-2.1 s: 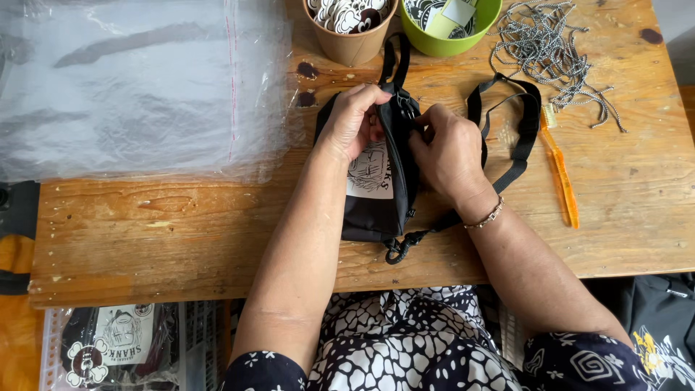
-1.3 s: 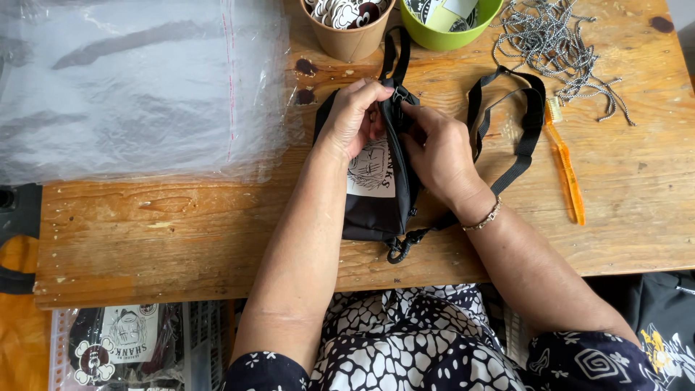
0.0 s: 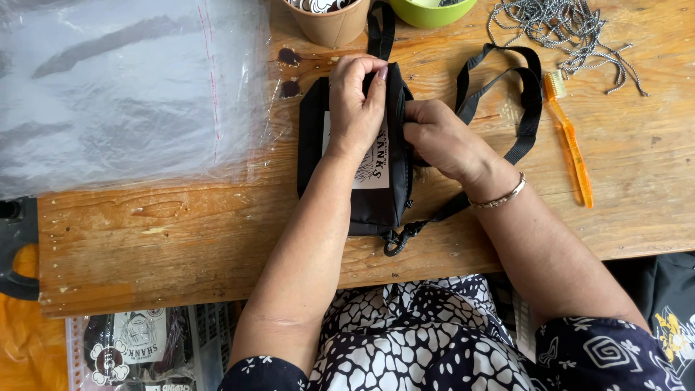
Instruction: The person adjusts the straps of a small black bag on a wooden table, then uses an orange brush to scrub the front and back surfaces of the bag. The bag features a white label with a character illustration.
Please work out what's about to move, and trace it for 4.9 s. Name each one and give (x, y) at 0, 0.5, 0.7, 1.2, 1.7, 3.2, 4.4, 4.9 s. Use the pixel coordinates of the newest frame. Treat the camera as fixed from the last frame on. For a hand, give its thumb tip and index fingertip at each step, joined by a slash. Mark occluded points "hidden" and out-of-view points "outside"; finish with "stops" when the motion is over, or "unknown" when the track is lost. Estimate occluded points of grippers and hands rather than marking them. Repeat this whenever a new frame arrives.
left hand: (384, 69)/(386, 67) (386, 70)/(388, 72) (389, 74)/(389, 71) (383, 73)/(386, 73) (428, 95)/(369, 85) (409, 85)/(370, 111) (383, 67)/(393, 90) (385, 67)/(380, 98)
right hand: (408, 137)/(404, 138) (423, 87)/(379, 110) (429, 57)/(363, 111) (402, 93)/(419, 126) (423, 159)/(410, 158) (385, 154)/(377, 148) (381, 114)/(390, 84) (402, 94)/(394, 115)

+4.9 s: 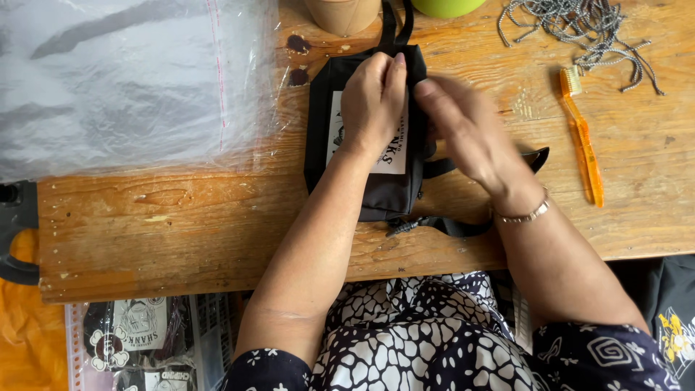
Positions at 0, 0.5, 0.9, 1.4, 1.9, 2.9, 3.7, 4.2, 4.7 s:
small black bag with white label and strap: (366, 133) (370, 134) (366, 137) (366, 138) (363, 137) (352, 135) (358, 140) (355, 141) (362, 141)
left hand: (400, 57)/(392, 89) (457, 90)/(407, 95) (412, 102)/(397, 106) (415, 107)/(399, 110) (398, 109)/(436, 64) (398, 142)/(404, 117) (411, 125)/(412, 86) (410, 112)/(414, 101) (411, 104)/(417, 95)
right hand: (419, 85)/(408, 106) (471, 122)/(469, 114) (448, 132)/(455, 70) (469, 137)/(472, 137) (474, 161)/(467, 151) (502, 149)/(488, 104) (429, 84)/(437, 80) (457, 69)/(463, 73) (425, 96)/(422, 88)

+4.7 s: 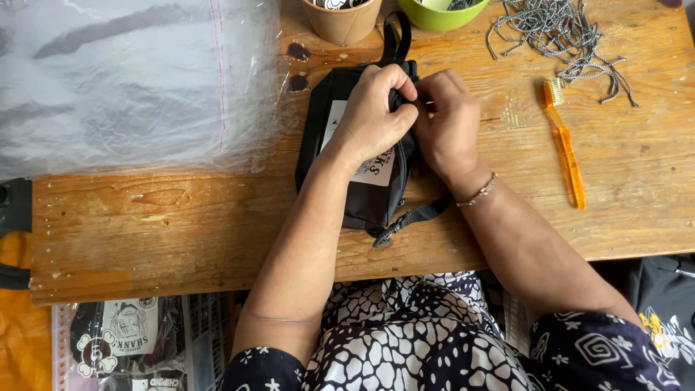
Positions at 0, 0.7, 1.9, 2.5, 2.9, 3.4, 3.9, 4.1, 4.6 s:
small black bag with white label and strap: (358, 144) (373, 149) (373, 141) (361, 129) (348, 132) (352, 131) (358, 129) stops
left hand: (406, 110)/(411, 101) (428, 118)/(416, 55) (394, 84)/(388, 70) (417, 76)/(386, 63) (411, 94)/(382, 108) (404, 93)/(387, 115) (423, 97)/(406, 121) (421, 94)/(404, 118) (415, 86)/(404, 110)
right hand: (419, 103)/(416, 96) (450, 57)/(396, 118) (440, 179)/(441, 179) (425, 94)/(431, 100) (401, 100)/(404, 107) (394, 104)/(397, 107) (411, 95)/(412, 93) (406, 100)/(407, 108) (461, 49)/(382, 97)

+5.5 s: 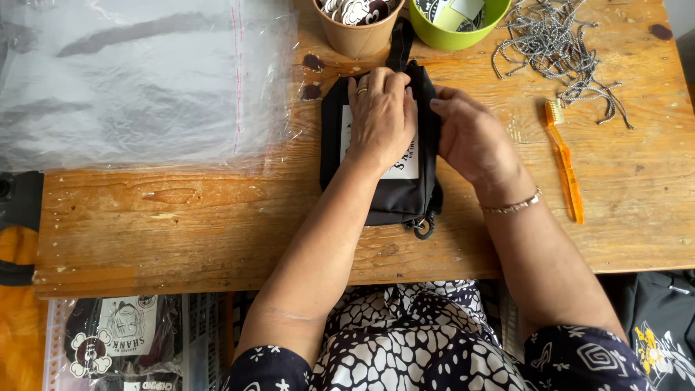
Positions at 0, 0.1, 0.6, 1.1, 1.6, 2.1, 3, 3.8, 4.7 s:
small black bag with white label and strap: (380, 143) (380, 143) (379, 146) (377, 144) (374, 143) (374, 143) (440, 156) (436, 167) (416, 162)
left hand: (408, 97)/(409, 84) (413, 95)/(412, 82) (414, 93)/(412, 78) (406, 100)/(404, 79) (407, 98)/(403, 79) (403, 99)/(396, 82) (409, 110)/(392, 99) (399, 116)/(381, 126) (386, 126)/(382, 111)
right hand: (432, 105)/(425, 91) (440, 101)/(405, 84) (430, 83)/(379, 103) (422, 128)/(428, 112) (411, 136)/(387, 125) (411, 160)/(420, 123) (472, 97)/(473, 79) (425, 101)/(442, 113) (441, 107)/(453, 74)

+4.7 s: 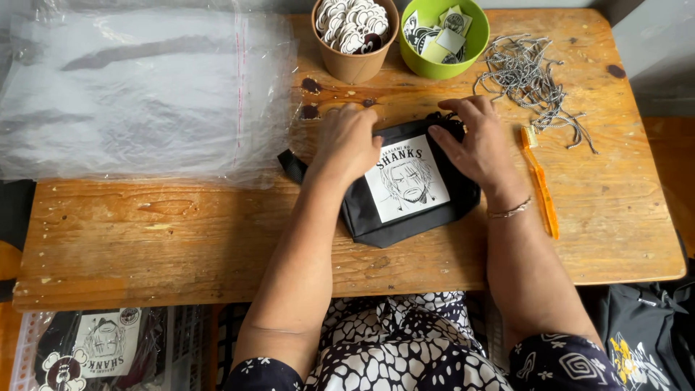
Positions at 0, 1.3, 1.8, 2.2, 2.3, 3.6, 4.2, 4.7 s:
small black bag with white label and strap: (406, 179) (402, 187) (397, 186) (397, 184) (399, 180) (411, 205) (392, 198) (389, 195)
left hand: (380, 146)/(376, 131) (408, 155)/(389, 137) (417, 123)/(400, 139) (423, 133)/(412, 121) (431, 136)/(417, 119) (454, 169)/(443, 149) (424, 147)/(418, 132) (417, 124)/(399, 129)
right hand: (430, 129)/(440, 101) (434, 147)/(452, 117) (434, 135)/(457, 96) (442, 123)/(455, 103) (473, 116)/(480, 102) (447, 150)/(445, 156) (433, 154)/(445, 116) (417, 145)/(427, 118)

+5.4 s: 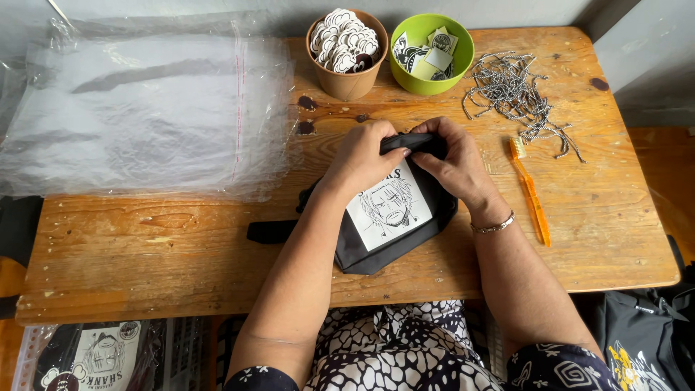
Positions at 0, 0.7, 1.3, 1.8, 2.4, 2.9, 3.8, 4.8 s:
small black bag with white label and strap: (386, 203) (381, 198) (380, 199) (380, 194) (386, 185) (390, 185) (397, 199) (401, 225)
orange toothbrush: (532, 191) (532, 191) (523, 168) (458, 144) (420, 148) (431, 141) (449, 130) (450, 154)
left hand: (401, 150)/(396, 143) (381, 127)/(375, 139) (382, 143)/(374, 112) (408, 209)/(361, 169) (419, 209)/(371, 168) (418, 214)/(374, 171) (408, 171)/(385, 147) (416, 186)/(414, 185)
right hand: (413, 157)/(416, 135) (490, 154)/(523, 138) (530, 148)/(523, 150) (451, 150)/(444, 130) (420, 146)/(424, 142) (468, 128)/(472, 128) (439, 137)/(440, 130) (419, 168)/(419, 161)

